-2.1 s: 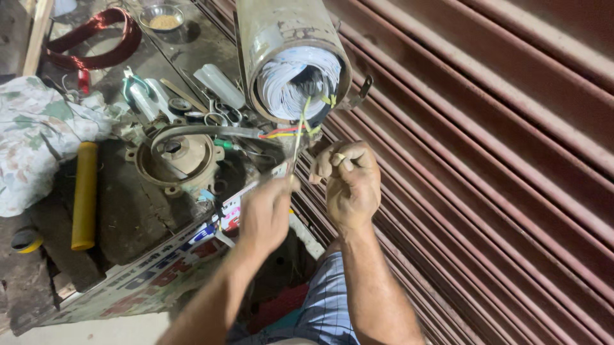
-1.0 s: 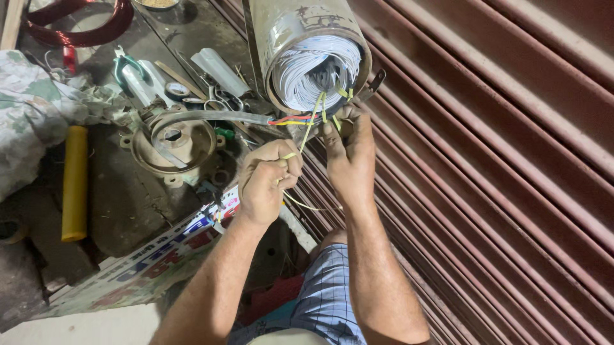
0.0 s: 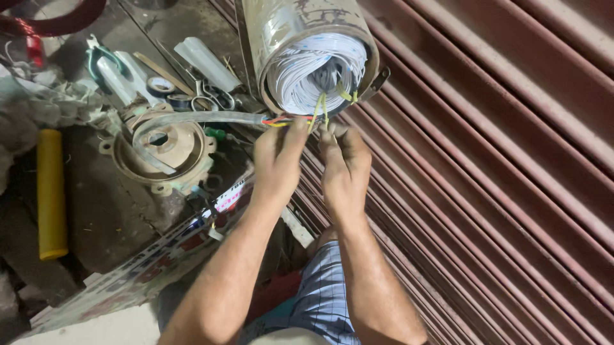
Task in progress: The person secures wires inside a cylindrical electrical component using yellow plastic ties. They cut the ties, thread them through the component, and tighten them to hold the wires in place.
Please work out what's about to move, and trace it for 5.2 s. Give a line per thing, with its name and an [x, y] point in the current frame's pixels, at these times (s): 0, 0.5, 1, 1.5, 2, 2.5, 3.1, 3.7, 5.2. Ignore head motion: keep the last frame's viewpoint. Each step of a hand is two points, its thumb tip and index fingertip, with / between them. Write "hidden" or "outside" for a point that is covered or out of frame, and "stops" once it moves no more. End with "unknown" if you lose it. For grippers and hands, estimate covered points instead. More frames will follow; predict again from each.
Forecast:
yellow plastic tie: [312, 123] [317, 109] [318, 107] [284, 226] [323, 144] [327, 153] [317, 143] stops
left hand: [296, 124]/[302, 143] [301, 119]/[313, 138] [288, 125]/[307, 154] [260, 184]/[275, 208] [305, 149]/[298, 159] [321, 177]/[319, 175] [317, 159]/[316, 141] [287, 128]/[303, 114] [308, 143]/[310, 168]
right hand: [327, 135]/[321, 137] [330, 136]/[317, 131] [317, 127]/[305, 126] [309, 144]/[301, 146] [303, 182]/[309, 171] [322, 194]/[333, 176] [329, 166]/[341, 164] [350, 160]/[352, 166] [333, 114]/[345, 119]

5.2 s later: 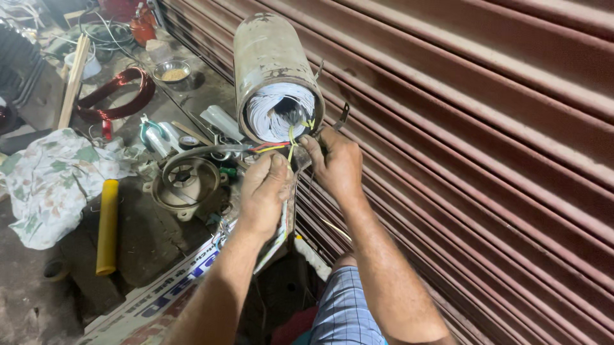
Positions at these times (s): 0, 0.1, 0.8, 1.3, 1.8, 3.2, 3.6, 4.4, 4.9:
yellow plastic tie: [291, 155] [292, 157] [285, 152] [300, 151] [299, 168] [290, 159] [294, 144] [298, 146] [283, 181]
left hand: [277, 156]/[284, 177] [277, 159]/[286, 177] [276, 173]/[281, 172] [303, 158]/[293, 153] [293, 189]/[305, 177] [286, 167]/[289, 167] [267, 173]/[279, 159] [258, 168]/[275, 164] [281, 187]/[292, 175]
right hand: [303, 137]/[315, 141] [301, 137]/[314, 138] [304, 147]/[314, 148] [313, 166]/[322, 170] [310, 204]/[312, 198] [330, 150]/[330, 150] [355, 139]/[350, 142] [351, 127]/[352, 132] [370, 139]/[362, 146]

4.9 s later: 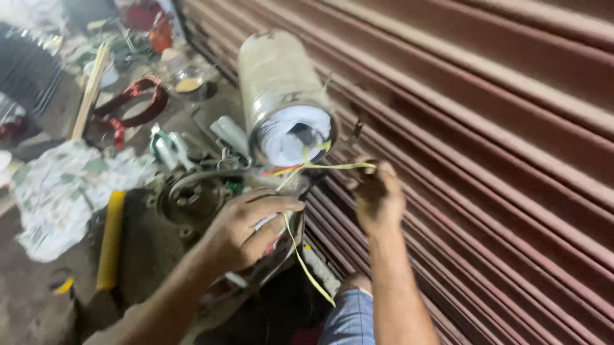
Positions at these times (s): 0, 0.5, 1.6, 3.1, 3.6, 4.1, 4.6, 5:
yellow plastic tie: [288, 206] [282, 192] [282, 192] [284, 191] [274, 195] [243, 315] [228, 304] [212, 297]
metal scissors: [228, 158] [228, 158] [254, 174] [328, 253] [321, 231] [311, 261] [251, 197] [253, 197]
left hand: [281, 221]/[294, 208] [201, 290]/[206, 279] unknown
right hand: [383, 166]/[373, 174] [304, 209]/[304, 209] [261, 194]/[269, 177] [355, 295]/[325, 292] [344, 257]/[322, 265] [311, 295]/[319, 290] [263, 200]/[266, 189] [307, 179]/[331, 161]

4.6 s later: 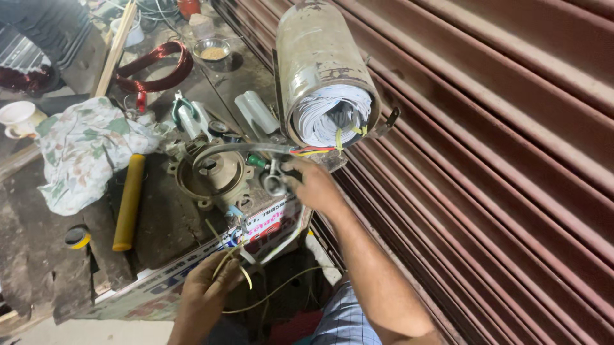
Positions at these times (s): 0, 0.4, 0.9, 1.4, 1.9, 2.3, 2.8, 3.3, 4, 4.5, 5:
cylindrical motor with white windings: [326, 73] [326, 73] [323, 72] [320, 67] [310, 68] [308, 66] [316, 81] [325, 85] [325, 85] [325, 85] [325, 79]
yellow plastic tie: [235, 278] [222, 269] [252, 203] [313, 177] [335, 177] [328, 173] [286, 189] [257, 220] [263, 189] [256, 211] [249, 215]
grey cable with coloured wires: [251, 147] [251, 147] [251, 147] [251, 147] [251, 147] [251, 147] [251, 147] [251, 147] [281, 151] [269, 158] [269, 158]
left hand: [232, 265]/[236, 256] [196, 226]/[188, 211] [282, 150]/[248, 96] [334, 98]/[349, 51] [306, 103]/[274, 64] [298, 102]/[265, 59] [304, 135]/[271, 94] [278, 176]/[261, 154] [267, 156]/[253, 148] [262, 171]/[245, 151] [256, 171]/[238, 144]
right hand: [285, 179]/[288, 169] [337, 163]/[364, 146] [348, 117]/[380, 79] [351, 111]/[375, 70] [340, 85]/[327, 43] [332, 86]/[318, 42] [344, 123]/[345, 64] [357, 169]/[378, 139] [332, 164]/[336, 151] [337, 145]/[388, 115] [340, 132]/[379, 98]

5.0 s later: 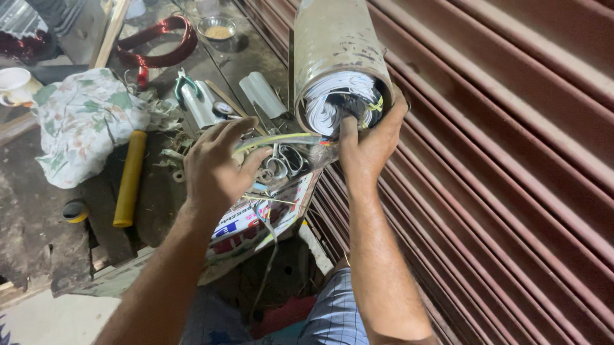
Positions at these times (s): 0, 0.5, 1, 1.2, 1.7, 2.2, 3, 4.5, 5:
yellow plastic tie: [251, 197] [282, 253] [258, 265] [255, 281] [256, 273] [255, 277] [310, 243] [295, 220] [296, 224]
metal scissors: [280, 158] [280, 158] [280, 158] [280, 158] [276, 136] stops
green-handled screwdriver: hidden [266, 149] [266, 149] [266, 149] [280, 154] [292, 158] [312, 223] [361, 186] [364, 189]
grey cable with coloured wires: [283, 140] [283, 140] [283, 140] [283, 140] [283, 140] [283, 140] [283, 140] [277, 157] [279, 164]
left hand: [267, 151]/[250, 122] [219, 170]/[252, 185] [224, 205]/[231, 212] [252, 230]/[253, 243] [257, 257]/[258, 265] [262, 264]/[261, 272] [295, 232]/[294, 217] [297, 172]/[293, 152] [299, 178]/[295, 157]
right hand: [351, 118]/[394, 85] [296, 215]/[298, 204] [294, 194]/[298, 188] [278, 184]/[282, 161] [295, 151]/[293, 142] [288, 173]/[293, 164] [307, 223]/[310, 217] [354, 180]/[356, 174] [353, 179]/[351, 175]

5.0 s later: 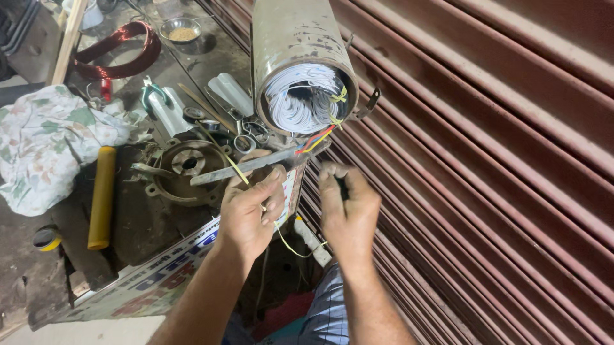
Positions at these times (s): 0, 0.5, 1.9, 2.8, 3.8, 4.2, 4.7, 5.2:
yellow plastic tie: [274, 225] [281, 223] [259, 225] [238, 178] [232, 172] [241, 175] [237, 185] [236, 220]
green-handled screwdriver: [339, 182] [338, 176] [295, 189] [274, 167] [270, 156] [278, 154] [278, 162] [274, 179]
grey cable with coloured wires: [251, 165] [252, 160] [263, 143] stops
left hand: [272, 178]/[266, 156] [278, 176]/[270, 151] [252, 170]/[245, 163] [253, 107]/[280, 50] [248, 113]/[273, 56] [248, 114]/[272, 56] [252, 111]/[266, 59] [195, 146]/[255, 165]
right hand: [327, 173]/[325, 169] [324, 165]/[321, 162] [296, 172]/[281, 169] [278, 162]/[261, 169] [269, 157]/[254, 169] [274, 153]/[263, 159] [256, 156]/[258, 157] [272, 245]/[270, 227]

